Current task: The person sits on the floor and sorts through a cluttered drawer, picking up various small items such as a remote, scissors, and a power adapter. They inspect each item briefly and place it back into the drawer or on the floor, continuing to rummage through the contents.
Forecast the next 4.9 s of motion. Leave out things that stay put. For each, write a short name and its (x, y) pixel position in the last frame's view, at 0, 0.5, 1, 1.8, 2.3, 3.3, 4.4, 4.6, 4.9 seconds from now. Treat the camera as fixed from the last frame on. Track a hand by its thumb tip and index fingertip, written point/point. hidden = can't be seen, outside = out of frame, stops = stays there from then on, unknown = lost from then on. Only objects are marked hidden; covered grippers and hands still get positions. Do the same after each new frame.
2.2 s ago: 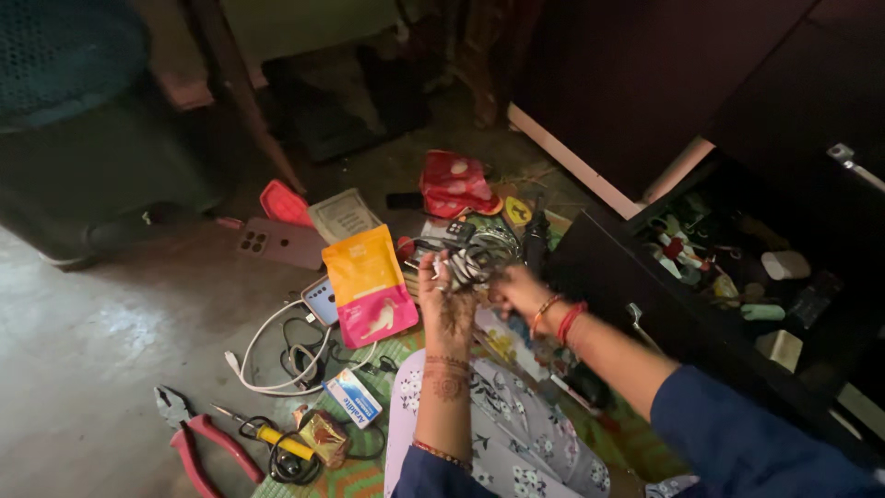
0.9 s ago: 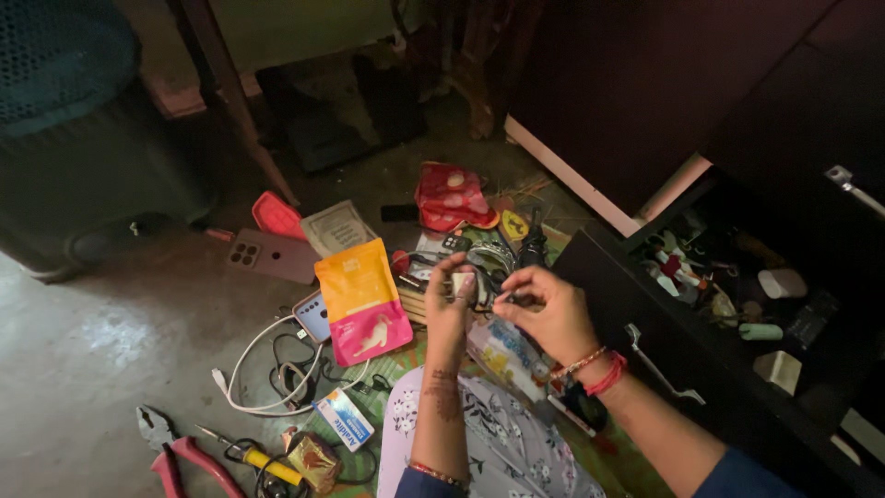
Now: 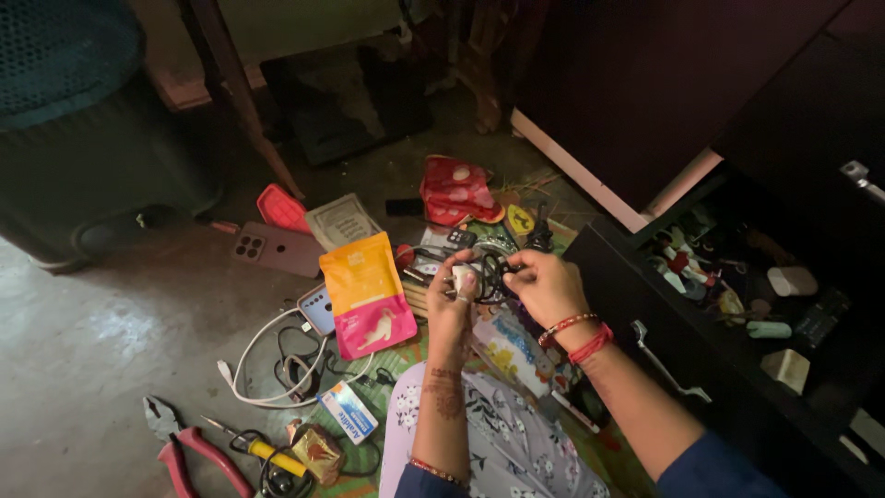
white power adapter with black cable: (470, 279) (461, 282) (455, 283) (461, 279) (468, 282) (461, 284) (441, 280) (441, 273) (447, 275)
left hand: (475, 274)/(471, 253) (452, 274)/(453, 259) (449, 274)/(453, 259) (457, 274)/(459, 252) (473, 278)/(469, 256) (466, 283)/(459, 259) (438, 270)/(431, 257) (440, 269)/(435, 255) (448, 271)/(440, 257)
right hand: (506, 277)/(512, 262) (502, 286)/(495, 261) (498, 287)/(485, 256) (500, 278)/(488, 265) (491, 262)/(494, 254) (489, 266)/(493, 262) (470, 281)/(473, 271) (472, 273)/(473, 258) (481, 261)/(477, 248)

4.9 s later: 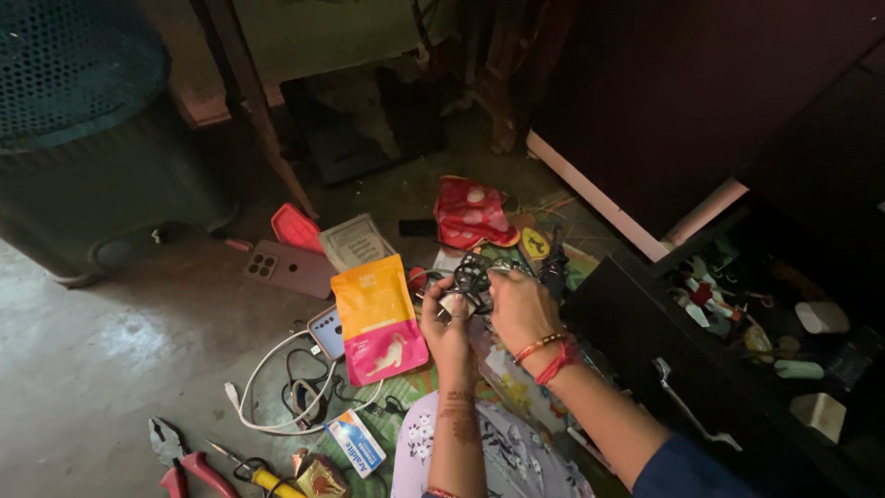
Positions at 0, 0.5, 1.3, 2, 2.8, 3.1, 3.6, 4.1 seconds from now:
white power adapter with black cable: (458, 299) (465, 303) (418, 300) (336, 407) (339, 371) stops
left hand: (459, 296)/(451, 281) (463, 300)/(463, 281) (422, 306)/(397, 289) (345, 359)/(298, 349) (651, 330)/(673, 319) (712, 288)/(708, 281) (669, 287)/(663, 288) (671, 291)/(664, 290)
right hand: (493, 287)/(490, 274) (494, 296)/(490, 285) (493, 302)/(486, 281) (420, 320)/(410, 314) (807, 288)/(786, 284) (748, 310)/(741, 296) (724, 319)/(709, 309) (712, 326)/(700, 312)

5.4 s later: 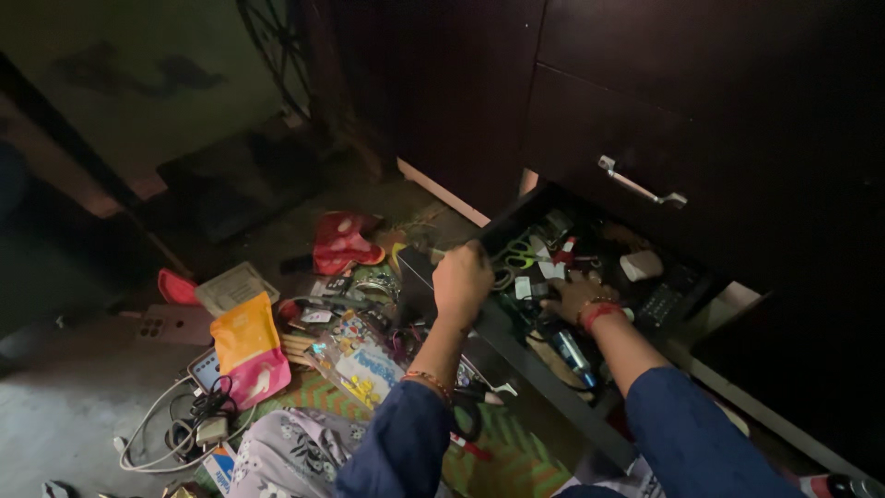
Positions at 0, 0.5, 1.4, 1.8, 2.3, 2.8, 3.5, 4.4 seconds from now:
red and white small packet: (566, 256) (555, 238) (435, 388) (455, 382) stops
green-handled scissors: (520, 255) (520, 255) (520, 255) (520, 255) (520, 255) (520, 255) (549, 245) (424, 346)
left hand: (484, 255)/(481, 255) (486, 257)/(492, 254) (391, 377)/(389, 365) (427, 336)/(434, 318) (498, 297)/(493, 287) (491, 288)/(484, 287) (503, 275)/(499, 268) (391, 350)/(390, 344)
right hand: (543, 303)/(550, 280) (557, 267)/(556, 259) (439, 398)/(419, 387) (531, 274)/(514, 253) (547, 285)/(542, 260) (551, 274)/(551, 265) (558, 277)/(558, 277) (443, 376)/(442, 374)

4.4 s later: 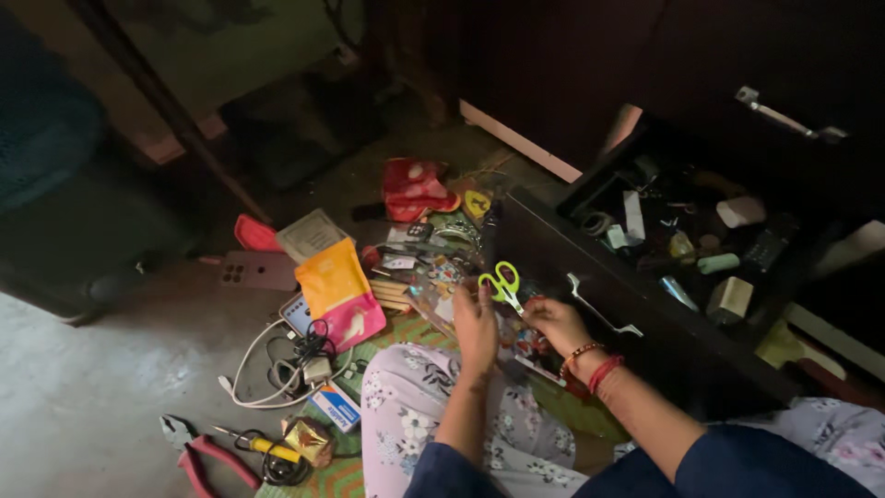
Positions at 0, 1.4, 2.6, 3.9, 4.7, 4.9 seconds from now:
blue tape roll: (595, 224) (595, 224) (595, 224) (661, 201) (538, 343) (544, 352)
left hand: (483, 288)/(479, 283) (585, 195)/(594, 151) (578, 199)/(590, 151) (595, 215)/(596, 169) (488, 320)/(493, 295) (481, 313)/(490, 297)
right hand: (527, 316)/(525, 314) (660, 192)/(647, 167) (655, 192)/(646, 182) (655, 197)/(642, 186) (541, 332)/(537, 320) (545, 341)/(536, 325)

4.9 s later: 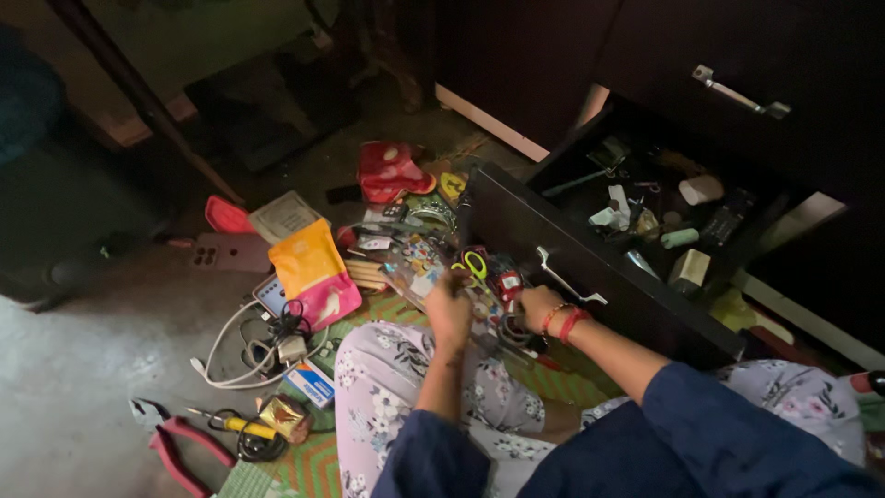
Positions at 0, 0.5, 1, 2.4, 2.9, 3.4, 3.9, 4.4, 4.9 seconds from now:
white earbud case: (700, 190) (700, 190) hidden (626, 206) (492, 275) (475, 277) (460, 268) (463, 260) (448, 251)
white earbud: hidden hidden hidden hidden (497, 285) (480, 287) (472, 273) (475, 270) (481, 257)
left hand: (456, 290)/(465, 274) (509, 250)/(525, 236) (575, 197)/(572, 196) (592, 185)/(589, 189) (472, 278)/(483, 265) (448, 273)/(468, 271) (452, 271)/(456, 274) (462, 277)/(457, 273) (456, 272)/(447, 269)
right hand: (518, 320)/(509, 304) (603, 212)/(598, 208) (667, 203)/(668, 165) (653, 196)/(624, 182) (515, 254)/(489, 247) (498, 257)/(480, 251) (470, 291)/(477, 266) (476, 276)/(489, 270) (488, 269)/(499, 262)

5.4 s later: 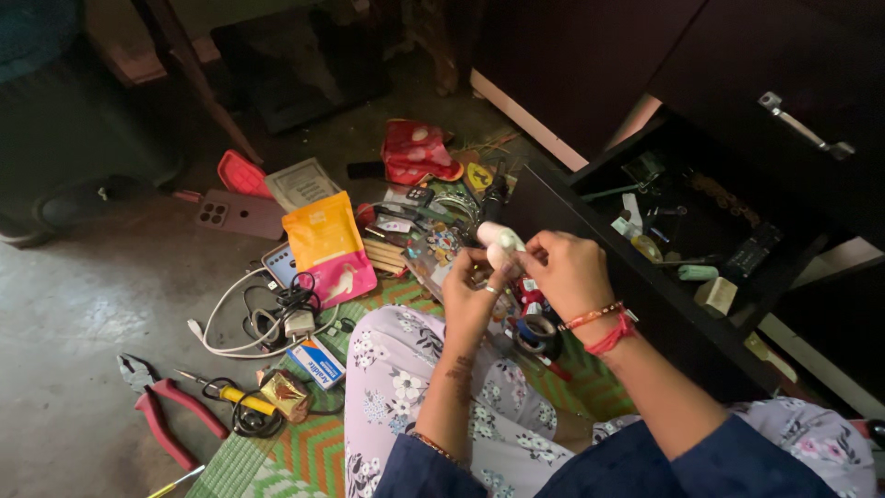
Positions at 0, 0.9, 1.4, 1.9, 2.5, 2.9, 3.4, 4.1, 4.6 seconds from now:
white earbud case: (499, 245) (494, 302) (504, 320) (512, 335) (502, 327) (498, 319) (486, 301) stops
white earbud: (519, 245) (515, 280) (513, 300) (532, 296) (509, 311) (507, 305) hidden hidden hidden
left hand: (506, 268)/(493, 262) (464, 263)/(495, 269) (491, 277)/(508, 287) (505, 288)/(534, 300) (491, 279)/(510, 291) (477, 272)/(503, 284) (450, 264)/(480, 268) stops
right hand: (517, 255)/(532, 251) (505, 288)/(496, 272) (518, 310)/(511, 297) (538, 296)/(530, 286) (520, 312)/(514, 301) (523, 304)/(506, 299) (502, 331)/(502, 278) (506, 317)/(501, 287) (504, 313)/(497, 286)

